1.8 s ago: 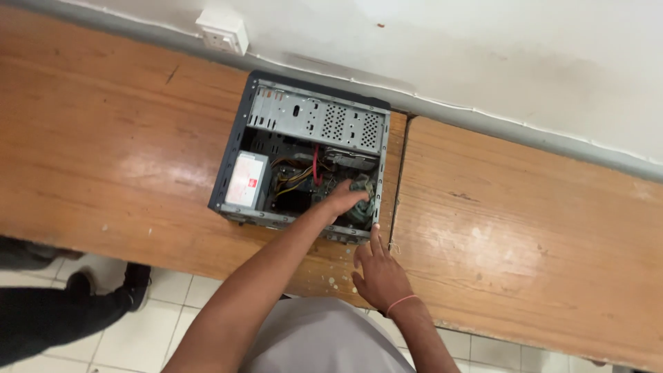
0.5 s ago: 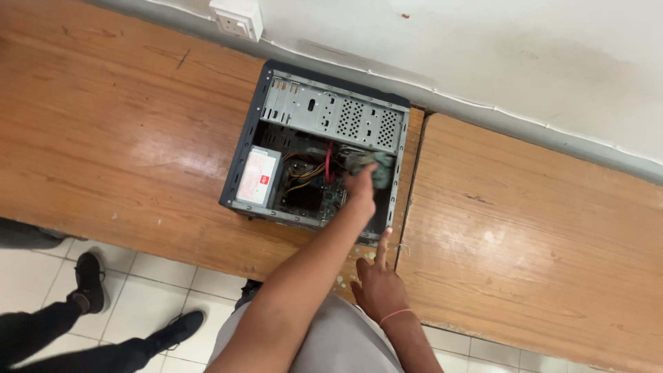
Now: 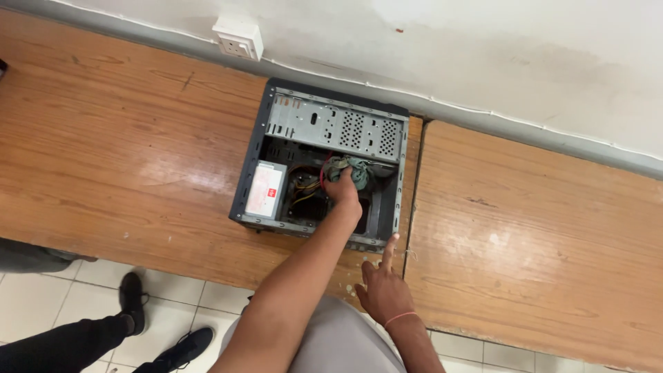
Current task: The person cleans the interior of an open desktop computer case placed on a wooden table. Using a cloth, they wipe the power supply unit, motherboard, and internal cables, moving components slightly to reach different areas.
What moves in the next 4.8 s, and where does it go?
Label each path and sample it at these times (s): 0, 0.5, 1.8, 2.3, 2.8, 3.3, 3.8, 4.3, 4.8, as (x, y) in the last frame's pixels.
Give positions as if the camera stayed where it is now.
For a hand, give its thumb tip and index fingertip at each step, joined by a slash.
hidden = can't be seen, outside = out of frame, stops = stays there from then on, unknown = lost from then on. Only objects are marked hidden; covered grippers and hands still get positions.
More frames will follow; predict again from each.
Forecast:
grey-green cleaning cloth: (350, 171) (366, 172) (370, 173) (376, 212) (378, 189) (385, 203) (385, 185) (383, 178) (385, 211)
left hand: (350, 166)/(335, 165) (372, 169)/(347, 170) (382, 178)/(362, 172) (383, 214)/(385, 205) (384, 180)/(377, 173) (396, 208)/(392, 199) (377, 195)/(379, 180) (382, 185)/(380, 173) (385, 216)/(392, 213)

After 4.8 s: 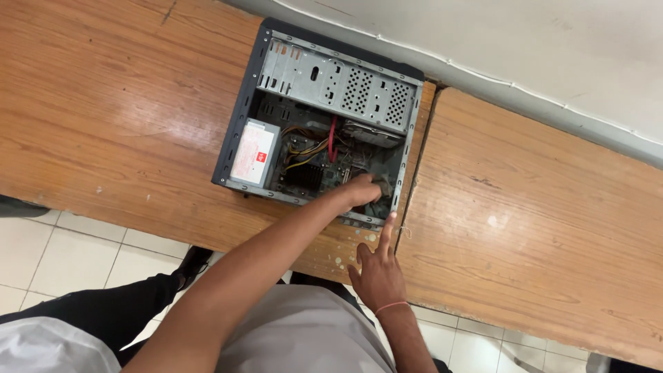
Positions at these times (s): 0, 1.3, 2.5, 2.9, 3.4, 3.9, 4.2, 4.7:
grey-green cleaning cloth: (380, 189) (362, 192) (382, 187) (387, 155) (388, 166) (380, 191) (385, 169) (382, 192)
left hand: (380, 195)/(387, 191) (348, 199)/(365, 196) (384, 193)/(391, 180) (387, 159)/(385, 146) (390, 182)/(393, 173) (383, 196)/(380, 186) (386, 176)/(386, 170) (382, 203)/(383, 193)

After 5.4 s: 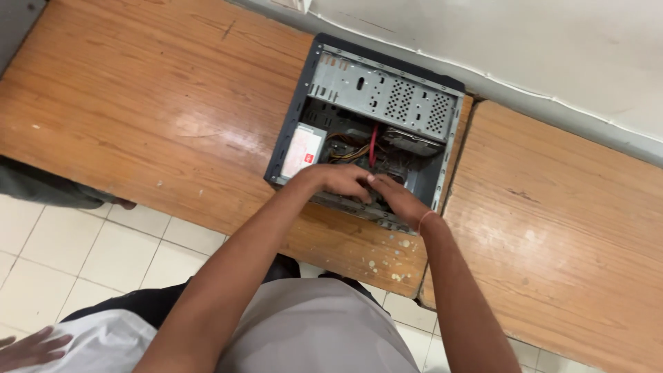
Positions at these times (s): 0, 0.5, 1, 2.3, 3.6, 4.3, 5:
grey-green cleaning cloth: (375, 197) (358, 190) (350, 186) (397, 77) (398, 84) stops
white power connector with wires: (359, 152) (359, 152) (359, 152) (359, 152) (337, 144) (332, 149) (360, 136)
left hand: (367, 201)/(368, 193) (309, 151)/(307, 130) (310, 150)/(306, 132) (310, 137)/(294, 110) (321, 137)/(292, 107) (318, 132)/(292, 108) (320, 139)/(314, 119)
right hand: (374, 175)/(366, 182) (356, 191)/(348, 187) (349, 192)/(344, 186) (395, 107)/(403, 72) (332, 156)/(333, 153) (341, 154)/(348, 159) (358, 147)/(363, 144)

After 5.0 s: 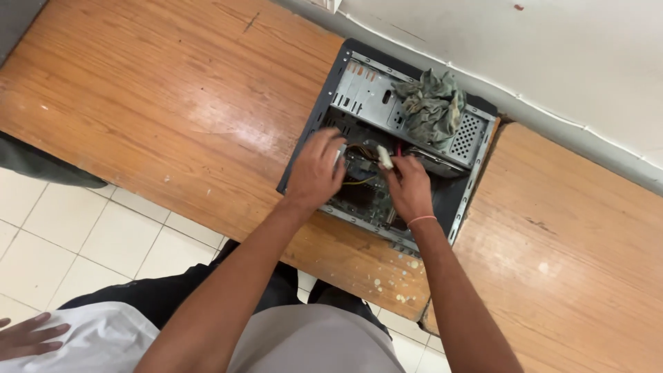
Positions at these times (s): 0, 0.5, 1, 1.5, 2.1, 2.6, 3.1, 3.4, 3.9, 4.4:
grey-green cleaning cloth: (431, 107) (431, 107) (435, 100) (438, 119) (488, 172) (492, 193) (402, 186) (395, 178) (397, 166) (399, 161)
left hand: (343, 159)/(339, 136) (395, 168)/(385, 152) (385, 155)/(376, 161) (386, 163)/(375, 160) (378, 162)/(371, 154) (383, 166)/(377, 156) (377, 167)/(381, 152) (381, 161)/(378, 149) (385, 162)/(383, 151) (383, 164)/(383, 152)
right hand: (382, 168)/(386, 165) (385, 168)/(388, 163) (449, 137)/(460, 132) (454, 162)/(461, 167) (568, 208)/(584, 214) (581, 193)/(574, 179) (416, 174)/(425, 168) (400, 160)/(408, 156) (398, 154)/(402, 147) (399, 156)/(409, 142)

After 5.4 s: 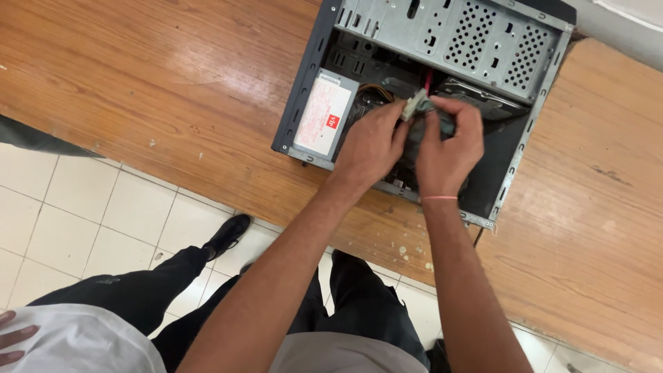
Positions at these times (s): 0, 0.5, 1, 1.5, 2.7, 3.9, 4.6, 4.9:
grey-green cleaning cloth: (427, 122) (424, 125) (423, 136) (415, 139) (427, 145) (427, 154) (427, 146) (418, 139)
white power connector with wires: (413, 105) (411, 106) (418, 108) (416, 112) (426, 118) (423, 125) (420, 125) (408, 113)
left hand: (405, 125)/(405, 106) (404, 122)/(403, 106) (398, 128)/(405, 96) (397, 132)/(406, 98) (410, 132)/(414, 117) (400, 139)/(410, 121) (400, 136)/(405, 123) (394, 135)/(397, 124)
right hand: (433, 111)/(439, 103) (427, 114)/(432, 107) (427, 129)/(429, 117) (433, 122)/(429, 111) (436, 126)/(462, 113) (433, 113)/(427, 108) (438, 116)/(444, 87) (420, 121)/(419, 108)

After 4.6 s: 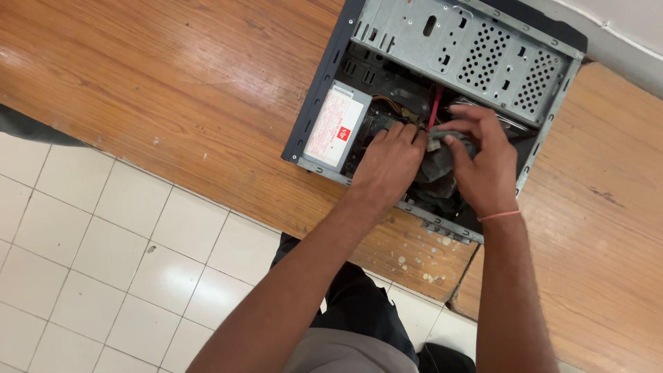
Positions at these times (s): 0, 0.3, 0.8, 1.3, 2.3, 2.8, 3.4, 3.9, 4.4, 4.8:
grey-green cleaning cloth: (439, 166) (432, 159) (432, 151) (427, 156) (444, 154) (447, 151) (450, 151) (447, 154) (446, 173) (434, 175)
white power connector with wires: (432, 143) (420, 130) (422, 130) (426, 130) (432, 142) (433, 142) (436, 146) (436, 147) (439, 155) (429, 142)
left hand: (412, 152)/(417, 139) (405, 151)/(408, 140) (404, 148)/(406, 137) (414, 142)/(410, 142) (423, 153)/(422, 141) (424, 155)/(422, 143) (426, 161)/(422, 151) (428, 165)/(422, 151) (417, 168)/(431, 147) (412, 157)/(416, 140)
right hand: (452, 137)/(460, 109) (435, 141)/(435, 129) (427, 145)/(435, 137) (435, 134)/(441, 130) (441, 144)/(460, 134) (441, 145)/(464, 139) (448, 146)/(467, 145) (447, 147)/(464, 142) (459, 150)/(482, 132) (444, 167)/(454, 158)

